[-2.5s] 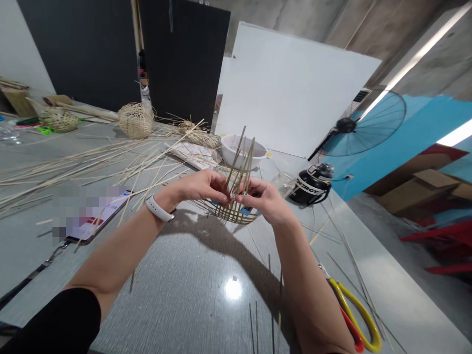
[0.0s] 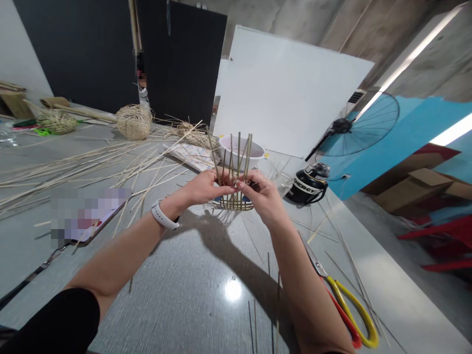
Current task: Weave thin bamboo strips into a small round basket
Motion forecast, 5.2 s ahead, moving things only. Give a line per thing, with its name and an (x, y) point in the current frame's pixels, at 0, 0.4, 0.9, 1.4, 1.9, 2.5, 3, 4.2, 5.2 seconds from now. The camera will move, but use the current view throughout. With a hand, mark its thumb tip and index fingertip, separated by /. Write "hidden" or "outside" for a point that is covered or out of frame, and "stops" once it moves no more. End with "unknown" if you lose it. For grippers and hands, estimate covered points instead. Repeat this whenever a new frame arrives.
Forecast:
partly woven bamboo basket with blue clips: (233, 195) (233, 196) (234, 195) (235, 195) (238, 197) (234, 202) (233, 203) (236, 205) (239, 202)
left hand: (238, 190)/(229, 189) (237, 189)/(229, 189) (234, 184)/(231, 183) (235, 180)/(233, 180) (239, 184)/(238, 184) (237, 190)/(233, 181) (236, 180)/(235, 180) (235, 181)/(235, 184) (240, 191)/(236, 192)
right hand: (236, 182)/(236, 182) (237, 180)/(237, 181) (238, 179)/(237, 178) (239, 177)/(238, 175) (240, 180)/(239, 177) (237, 180)/(236, 184) (235, 185)/(233, 193) (239, 178)/(241, 184) (243, 177)/(242, 182)

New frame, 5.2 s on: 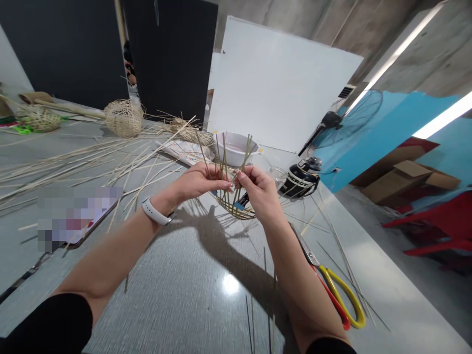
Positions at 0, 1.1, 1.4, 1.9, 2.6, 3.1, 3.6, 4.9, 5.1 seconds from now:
left hand: (235, 186)/(231, 187) (231, 182)/(226, 183) (232, 183)/(226, 184) (229, 181)/(224, 184) (230, 179)/(228, 174) (229, 182)/(229, 180) (230, 175)/(229, 170) (228, 169)/(225, 168) (229, 170)/(226, 168)
right hand: (237, 172)/(237, 177) (233, 181)/(235, 178) (233, 182)/(234, 179) (230, 182)/(235, 187) (230, 176)/(234, 186) (228, 180)/(232, 175) (226, 182)/(228, 178) (234, 174)/(235, 177) (236, 173)/(237, 177)

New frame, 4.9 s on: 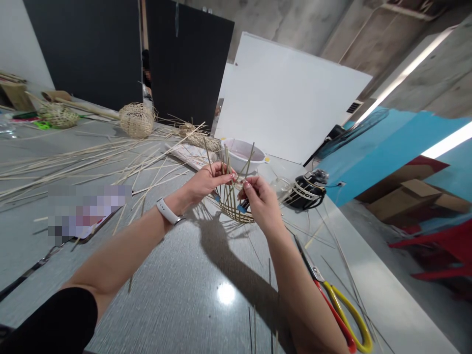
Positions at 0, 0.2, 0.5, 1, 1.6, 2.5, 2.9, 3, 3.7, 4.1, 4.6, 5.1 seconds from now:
partly woven bamboo basket with blue clips: (236, 202) (237, 201) (236, 204) (235, 204) (237, 207) (236, 202) (235, 206) (234, 207) (233, 204) (239, 212) (247, 214) (248, 215)
left hand: (238, 177)/(234, 175) (238, 177)/(236, 176) (240, 182)/(240, 173) (243, 177)/(235, 181) (250, 184)/(240, 185) (243, 166)/(235, 166) (243, 173)/(237, 173) (244, 176)/(237, 176) (243, 180)/(242, 181) (241, 203)/(240, 198) (246, 199)/(237, 199) (248, 199)/(240, 197)
right hand: (243, 182)/(243, 185) (245, 182)/(245, 185) (240, 185)/(240, 191) (242, 185)/(238, 183) (248, 179)/(249, 185) (266, 172)/(262, 184) (260, 178)/(275, 164) (257, 182)/(280, 155) (229, 198)/(237, 204) (243, 199)/(245, 198) (248, 195)/(249, 199) (250, 196)/(249, 200)

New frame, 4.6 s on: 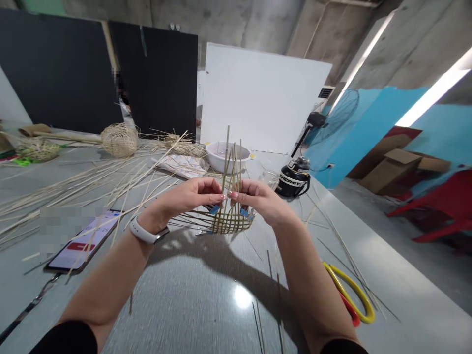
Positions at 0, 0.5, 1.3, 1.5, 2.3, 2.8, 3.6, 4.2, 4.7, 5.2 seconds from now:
partly woven bamboo basket with blue clips: (231, 212) (231, 213) (232, 213) (231, 213) (230, 204) (229, 203) (226, 205) (226, 204) (226, 201) (228, 197)
left hand: (227, 198)/(220, 199) (228, 198)/(222, 198) (222, 206)/(220, 202) (224, 204)/(218, 201) (228, 193)/(219, 194) (224, 193)/(218, 193) (223, 201)/(215, 198) (231, 202)/(220, 199) (226, 196)/(217, 198) (227, 193)/(225, 188)
right hand: (228, 194)/(231, 198) (230, 195)/(232, 198) (230, 196)/(233, 198) (230, 196)/(231, 198) (229, 190)/(230, 192) (228, 190)/(228, 191) (224, 195)/(224, 196) (227, 191)/(230, 196) (227, 190)/(227, 191) (228, 186)/(226, 186)

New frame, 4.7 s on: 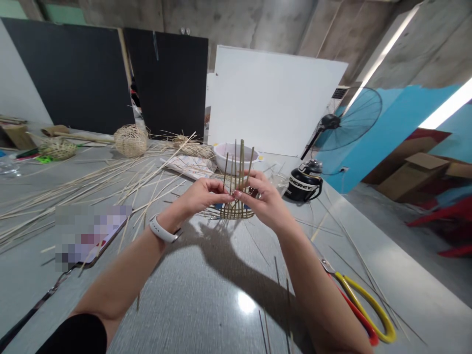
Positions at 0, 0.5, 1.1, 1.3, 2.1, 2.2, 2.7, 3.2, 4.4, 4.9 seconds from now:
left hand: (234, 199)/(225, 200) (235, 195)/(233, 190) (235, 197)/(228, 197) (234, 196)/(225, 196) (227, 190)/(227, 189) (228, 191)/(228, 188) (232, 195)/(233, 192) (234, 191)/(233, 185) (233, 188)/(231, 184) (232, 192)/(230, 190)

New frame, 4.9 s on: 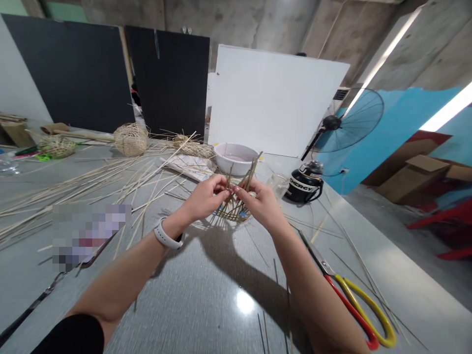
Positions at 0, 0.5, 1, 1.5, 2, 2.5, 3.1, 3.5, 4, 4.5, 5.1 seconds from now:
left hand: (232, 192)/(230, 190) (232, 191)/(230, 189) (234, 196)/(233, 191) (241, 206)/(234, 193) (231, 208)/(226, 205) (230, 204)/(225, 205) (236, 208)/(226, 210) (231, 206)/(228, 207) (233, 204)/(230, 205) (233, 202)/(230, 202) (230, 202)/(227, 203)
right hand: (234, 187)/(235, 192) (236, 186)/(239, 192) (235, 187)/(240, 194) (235, 188)/(241, 195) (233, 188)/(238, 196) (233, 185)/(239, 193) (232, 186)/(242, 194) (231, 191)/(236, 196) (236, 203)/(231, 201) (229, 210)/(237, 203) (232, 206)/(234, 202)

